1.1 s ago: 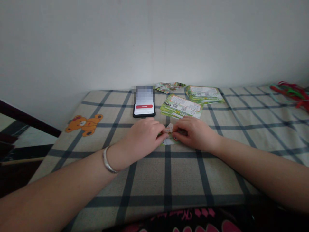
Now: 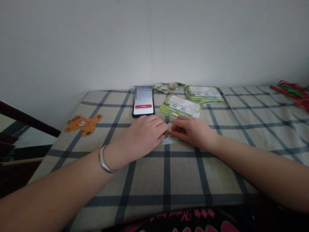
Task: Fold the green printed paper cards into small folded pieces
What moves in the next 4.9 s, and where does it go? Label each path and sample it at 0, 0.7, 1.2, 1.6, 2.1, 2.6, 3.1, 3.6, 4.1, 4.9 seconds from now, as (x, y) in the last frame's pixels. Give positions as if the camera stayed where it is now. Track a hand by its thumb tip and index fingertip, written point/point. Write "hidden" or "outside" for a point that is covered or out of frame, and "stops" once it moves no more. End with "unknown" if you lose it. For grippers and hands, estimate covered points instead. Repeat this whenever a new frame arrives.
left hand: (164, 135)/(164, 133) (165, 138)/(169, 138) (164, 139)/(169, 137) (164, 139)/(168, 138) (158, 138)/(162, 141) (155, 138)/(156, 142) (154, 137)/(153, 143) (159, 137)/(158, 138) (162, 138)/(166, 133) (165, 139)/(166, 125)
right hand: (172, 133)/(174, 133) (174, 132)/(175, 132) (179, 138)/(173, 139) (179, 139)/(175, 140) (185, 137)/(180, 139) (191, 137)/(185, 139) (195, 136)/(188, 140) (195, 134)/(190, 137) (183, 137)/(179, 132) (179, 136)/(175, 131)

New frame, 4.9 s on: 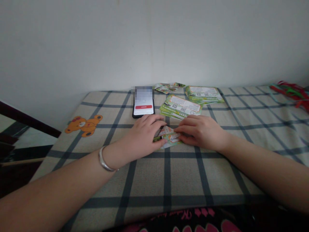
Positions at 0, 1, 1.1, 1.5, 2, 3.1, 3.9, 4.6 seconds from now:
folded green printed paper card: (168, 136) (174, 131) (175, 131) (171, 134) (171, 135) (173, 141) (170, 142) (171, 135)
left hand: (165, 140)/(166, 126) (167, 133)/(172, 131) (166, 133)/(171, 133) (164, 134)/(170, 138) (164, 142)/(170, 140) (163, 139)/(171, 143) (160, 139)/(169, 142) (167, 149)/(172, 135)
right hand: (180, 137)/(175, 132) (183, 130)/(181, 129) (183, 130)/(181, 129) (183, 133)/(179, 133) (181, 136)/(178, 137) (185, 138)/(173, 133) (182, 137)/(175, 136) (181, 139)/(184, 138)

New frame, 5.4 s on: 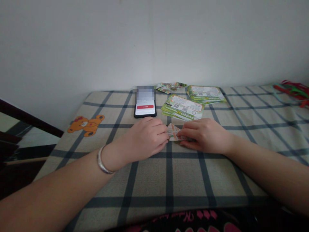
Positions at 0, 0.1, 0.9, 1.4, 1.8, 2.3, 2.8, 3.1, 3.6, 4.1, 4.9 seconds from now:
left hand: (168, 140)/(165, 140) (167, 140)/(163, 140) (168, 135)/(164, 136) (166, 133)/(161, 135) (165, 133)/(160, 133) (166, 133)/(162, 133) (166, 133)/(163, 133) (166, 133)/(164, 133) (168, 137)/(170, 136) (166, 137)/(170, 137) (165, 138)/(169, 138)
right hand: (182, 142)/(181, 138) (181, 140)/(181, 138) (180, 134)/(180, 134) (178, 133)/(179, 133) (178, 133)/(179, 132) (178, 133)/(179, 132) (178, 132)/(181, 133) (178, 132)/(181, 133) (178, 132)/(180, 132) (179, 137)/(174, 137) (183, 139)/(181, 140)

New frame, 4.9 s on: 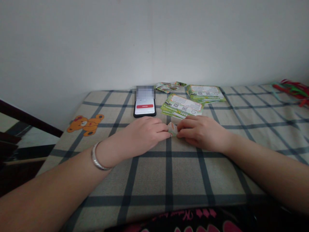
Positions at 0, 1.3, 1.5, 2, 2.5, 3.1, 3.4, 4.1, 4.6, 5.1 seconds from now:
left hand: (164, 137)/(168, 137) (155, 135)/(160, 139) (155, 134)/(157, 140) (154, 136)/(155, 141) (164, 135)/(168, 126) (167, 138)/(172, 121) (166, 135)/(174, 122) (169, 132)/(175, 130) (168, 139)/(174, 138) (165, 138)/(171, 137)
right hand: (182, 138)/(181, 139) (195, 134)/(190, 139) (197, 134)/(190, 139) (198, 130)/(194, 135) (185, 135)/(183, 130) (183, 137)/(180, 136) (182, 134)/(181, 130) (181, 138)/(182, 136) (183, 134)/(181, 130) (184, 132)/(181, 130)

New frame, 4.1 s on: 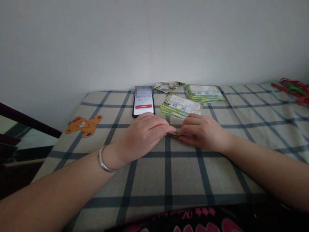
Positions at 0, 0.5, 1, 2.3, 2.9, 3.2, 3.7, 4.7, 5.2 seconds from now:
folded green printed paper card: (174, 134) (173, 135) (172, 132) (170, 140) (172, 136) (172, 133) (170, 132) stops
left hand: (168, 133)/(174, 131) (166, 140)/(172, 138) (163, 138)/(170, 138) (162, 139)/(169, 141) (170, 143)/(169, 138) (170, 138)/(170, 129) (167, 136)/(171, 122) (166, 134)/(175, 115) (169, 136)/(166, 133)
right hand: (180, 138)/(180, 136) (182, 135)/(180, 130) (183, 132)/(179, 131) (178, 137)/(177, 136) (179, 132)/(178, 130) (178, 130)/(178, 129) (177, 131)/(175, 127) (177, 133)/(178, 133) (179, 133)/(179, 130)

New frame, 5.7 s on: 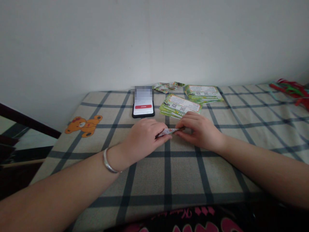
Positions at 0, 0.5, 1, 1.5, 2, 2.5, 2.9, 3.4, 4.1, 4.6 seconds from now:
folded green printed paper card: (168, 131) (168, 124) (168, 130) (169, 129) (168, 130) (173, 128) (174, 129) (173, 131) stops
left hand: (170, 136)/(165, 135) (164, 129)/(159, 131) (167, 135)/(170, 128) (170, 133)/(168, 131) (172, 130)/(169, 129) (170, 134)/(170, 133) (171, 135)/(168, 135) (168, 135)/(166, 136) (169, 134)/(167, 132) (169, 134)/(170, 129)
right hand: (176, 133)/(177, 132) (181, 124)/(179, 126) (180, 128)/(176, 129) (179, 129)/(182, 125) (180, 129)/(179, 126) (181, 130)/(178, 127) (180, 130)/(179, 130) (179, 132)/(180, 131) (179, 132)/(178, 131) (179, 128)/(182, 128)

